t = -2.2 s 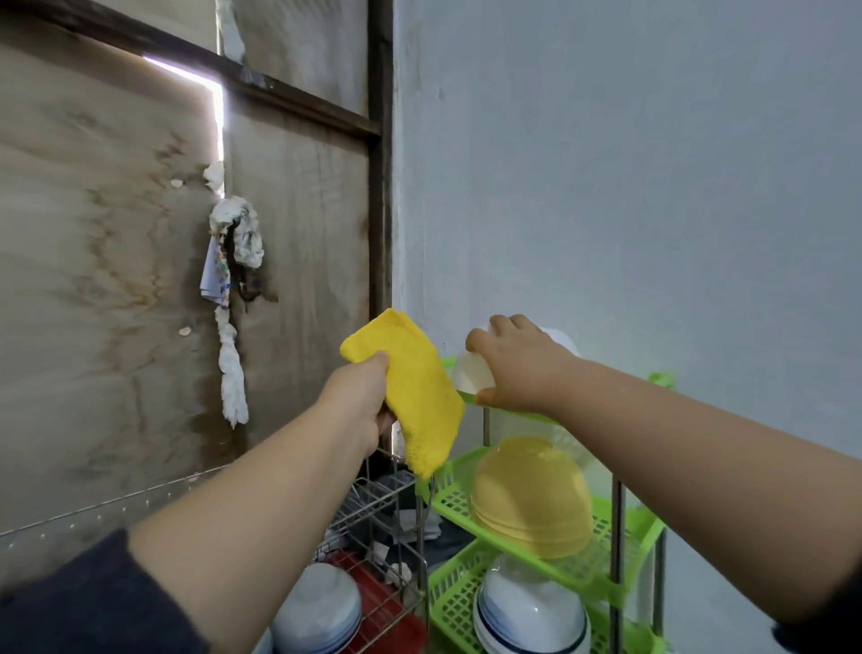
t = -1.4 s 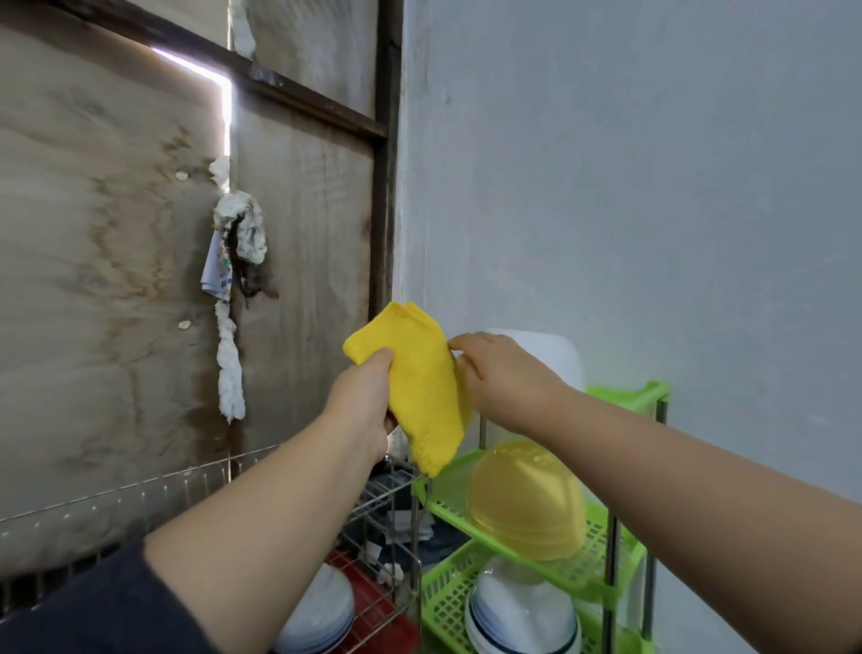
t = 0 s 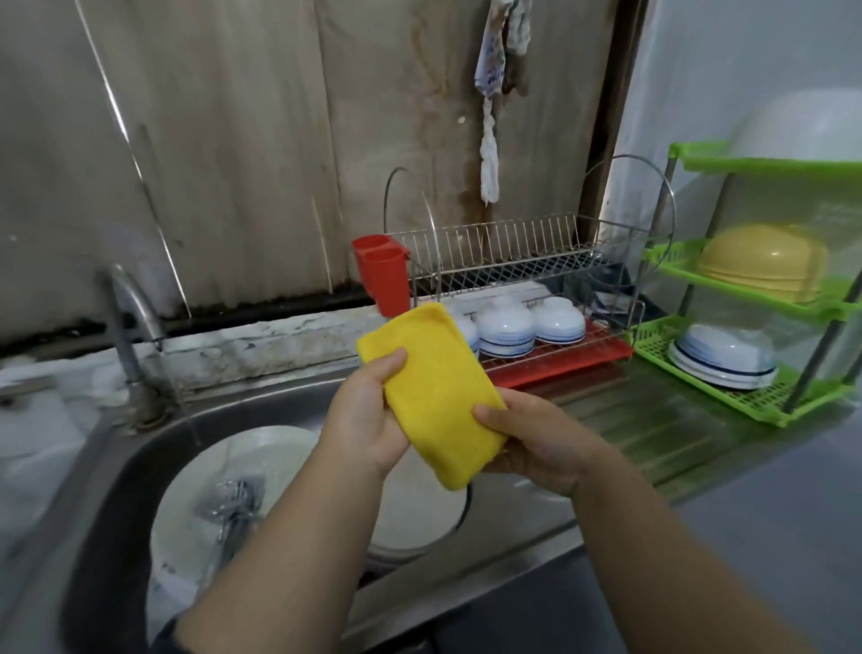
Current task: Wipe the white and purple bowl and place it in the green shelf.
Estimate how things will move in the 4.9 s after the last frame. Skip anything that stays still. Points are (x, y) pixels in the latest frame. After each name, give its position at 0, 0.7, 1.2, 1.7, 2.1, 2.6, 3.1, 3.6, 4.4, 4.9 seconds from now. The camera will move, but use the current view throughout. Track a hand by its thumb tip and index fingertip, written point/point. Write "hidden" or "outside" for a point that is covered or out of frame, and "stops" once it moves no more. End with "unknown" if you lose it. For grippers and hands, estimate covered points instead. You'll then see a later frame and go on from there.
yellow cloth: (438, 391) (424, 474) (423, 485) (426, 487) (421, 493) (422, 496) (422, 494) (411, 448) (376, 410) (365, 453)
white bowl: (415, 502) (415, 502) (382, 501) (378, 491) (379, 494) (386, 490) (389, 477) (377, 453) (400, 421) (388, 395)
left hand: (410, 351)/(423, 349) (336, 500)/(312, 488) (325, 510)/(329, 501) (316, 498)/(322, 498) (318, 505)/(325, 504) (321, 507)/(331, 495) (353, 465)/(335, 448) (348, 421)/(323, 408) (346, 371)/(345, 374) (324, 345)/(332, 353)
right hand: (460, 410)/(449, 401) (440, 480)/(423, 449) (436, 485)/(425, 449) (439, 486)/(429, 449) (432, 489)/(417, 458) (431, 490)/(417, 457) (435, 493)/(423, 456) (410, 441)/(395, 430) (390, 427)/(383, 419) (322, 417)/(302, 422)

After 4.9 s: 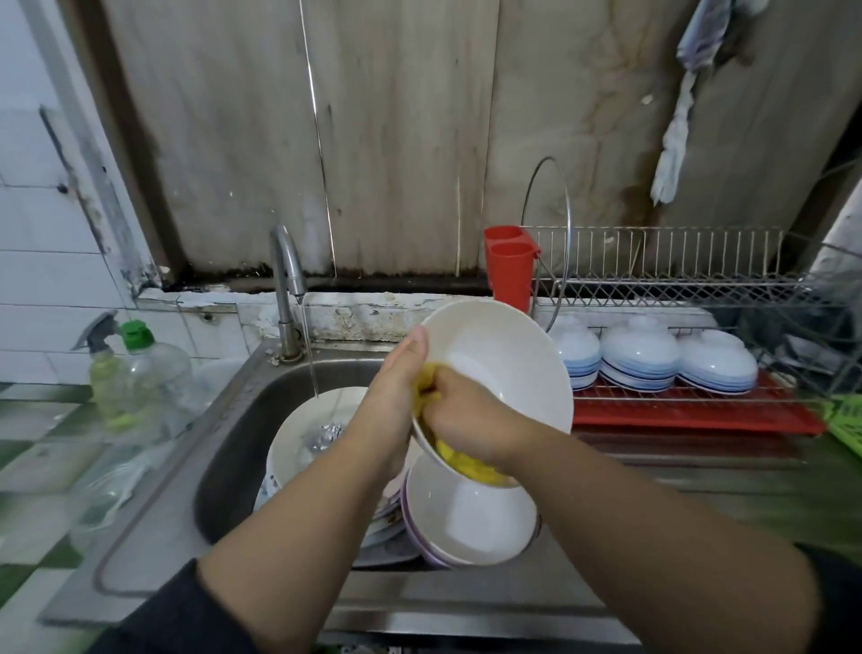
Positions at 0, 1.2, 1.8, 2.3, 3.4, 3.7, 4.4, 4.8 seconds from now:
yellow cloth: (447, 438) (470, 399) (470, 377) (480, 359) (491, 385) (422, 354) (512, 339) (474, 397)
white bowl: (493, 384) (493, 337) (476, 303) (481, 317) (404, 380) (409, 393) (439, 379) (424, 349)
left hand: (430, 325)/(442, 332) (465, 318)/(420, 302) (451, 271)/(421, 278) (433, 274)/(448, 303) (351, 324)/(364, 347) (338, 306)/(393, 332) (372, 311)/(400, 316) (380, 312)/(438, 318)
right hand: (416, 392)/(399, 390) (454, 412)/(437, 395) (461, 380)/(439, 368) (431, 373)/(439, 367) (461, 371)/(448, 337) (397, 375)/(389, 303) (481, 274)/(463, 306) (507, 333)/(447, 341)

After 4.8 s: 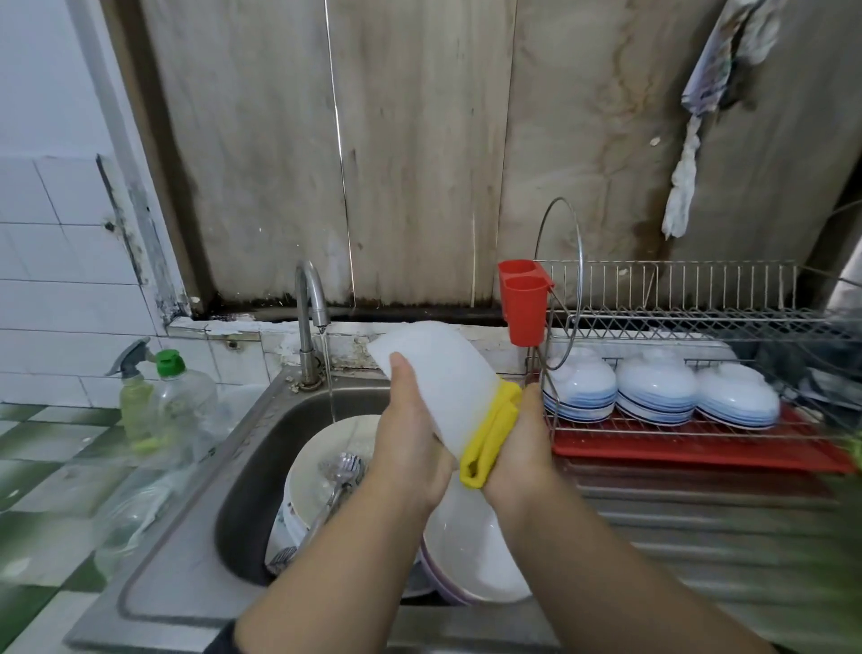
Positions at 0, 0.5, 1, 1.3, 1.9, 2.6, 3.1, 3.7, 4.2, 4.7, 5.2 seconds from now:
yellow cloth: (490, 432) (448, 363) (530, 373) (506, 365) (591, 333) (818, 247) outside outside outside outside (783, 425)
white bowl: (442, 384) (425, 370) (465, 374) (487, 407) (617, 416) outside outside outside outside stops
left hand: (401, 348)/(455, 354) (420, 337)/(487, 336) (446, 342)/(470, 350) (468, 340)/(524, 351) (603, 308)/(640, 313) (796, 243)/(819, 233) outside outside outside outside (740, 337)/(805, 407)
right hand: (522, 368)/(464, 376) (453, 351)/(436, 319) (517, 336)/(503, 330) (503, 273)/(477, 300) (590, 449)/(600, 290) outside outside outside outside outside (783, 387)/(746, 382)

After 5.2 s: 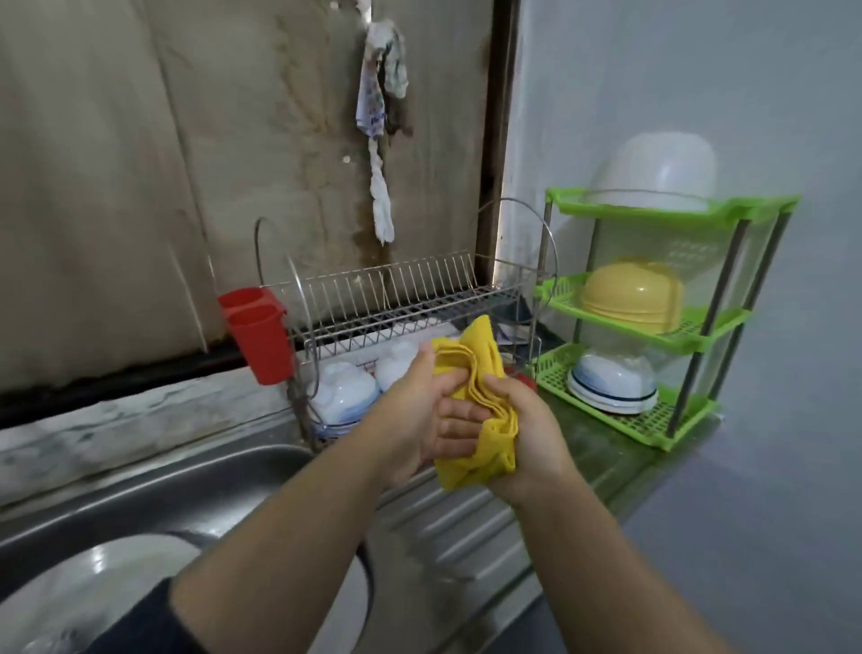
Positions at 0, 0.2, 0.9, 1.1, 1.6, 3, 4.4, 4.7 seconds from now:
yellow cloth: (478, 398) (440, 470) (321, 589) (321, 592) (316, 595) (221, 585) (266, 563) (231, 626)
white bowl: (346, 607) (346, 607) (270, 631) (266, 635) (263, 637) (292, 575) (285, 574) (251, 555)
left hand: (434, 336)/(488, 375) (406, 412)/(440, 434) outside outside (171, 648)/(189, 650) (178, 591)/(230, 565) (171, 593)/(231, 551) (127, 570)/(190, 530)
right hand: (468, 371)/(447, 373) (445, 435)/(409, 443) (345, 572)/(315, 530) (335, 551)/(307, 543) (326, 552)/(301, 546) (183, 617)/(191, 589) (261, 562)/(274, 545) (248, 647)/(244, 637)

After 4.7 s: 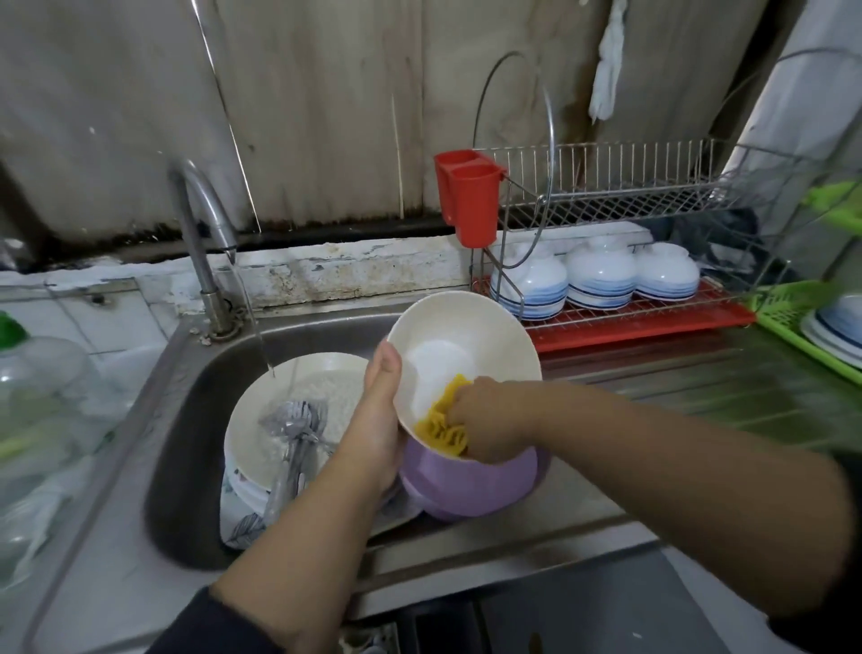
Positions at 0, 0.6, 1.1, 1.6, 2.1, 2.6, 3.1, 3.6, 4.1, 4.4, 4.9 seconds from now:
yellow cloth: (442, 418) (425, 331) (444, 320) (435, 313) (440, 313) (430, 313) (487, 330) (491, 332) (442, 310) (441, 323) (385, 293)
white bowl: (463, 371) (463, 276) (445, 268) (438, 252) (448, 245) (427, 256) (424, 313) (371, 326) (366, 349) (356, 342) (383, 367)
left hand: (391, 343)/(416, 337) (391, 227)/(395, 241) (384, 216)/(385, 232) (384, 227)/(383, 231) (407, 203)/(371, 226) (362, 188)/(360, 229) (334, 297)/(362, 302) (274, 309)/(319, 301) (284, 290)/(301, 302) (275, 282)/(292, 294) (242, 246)/(356, 285)
right hand: (456, 436)/(448, 430) (441, 378)/(412, 336) (473, 343)/(441, 324) (463, 334)/(437, 318) (433, 352)/(421, 319) (468, 336)/(432, 329) (458, 251)/(435, 270) (467, 291)/(461, 303) (449, 321)/(429, 337) (447, 335)/(408, 340) (372, 293)/(354, 247)

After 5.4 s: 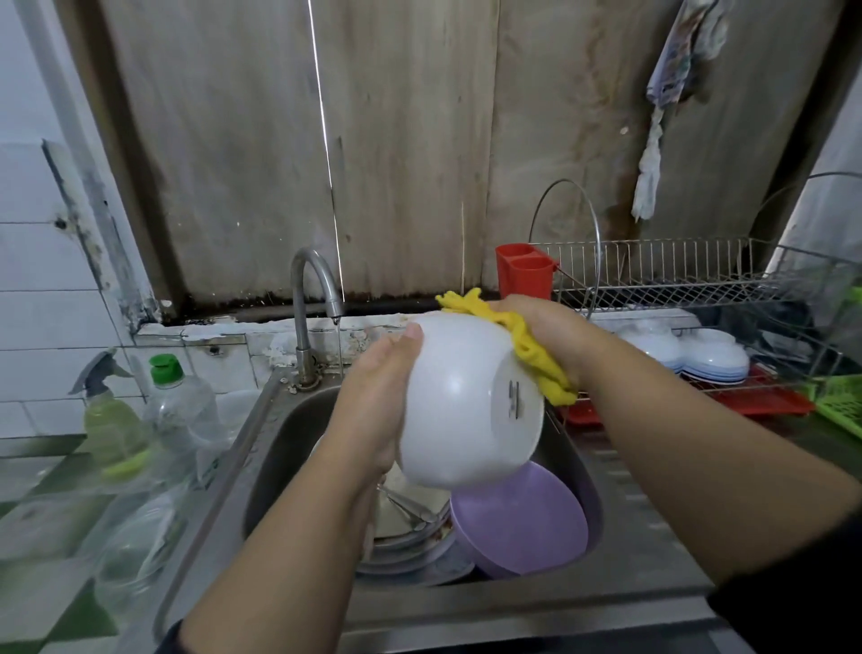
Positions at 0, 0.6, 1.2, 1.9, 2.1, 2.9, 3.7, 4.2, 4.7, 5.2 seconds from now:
yellow cloth: (516, 338) (469, 347) (532, 403) (503, 322) (568, 330) (822, 210) outside outside outside outside
white bowl: (467, 401) (424, 342) (467, 352) (559, 426) (626, 430) outside outside outside outside outside
left hand: (413, 321)/(435, 335) (426, 327)/(488, 331) (412, 319)/(467, 315) (443, 292)/(554, 289) (536, 267)/(618, 293) (803, 161)/(789, 207) outside outside outside outside
right hand: (477, 313)/(474, 327) (479, 338)/(483, 300) (524, 351)/(497, 345) (507, 339)/(485, 305) (559, 382)/(549, 301) (855, 290)/outside outside outside outside outside

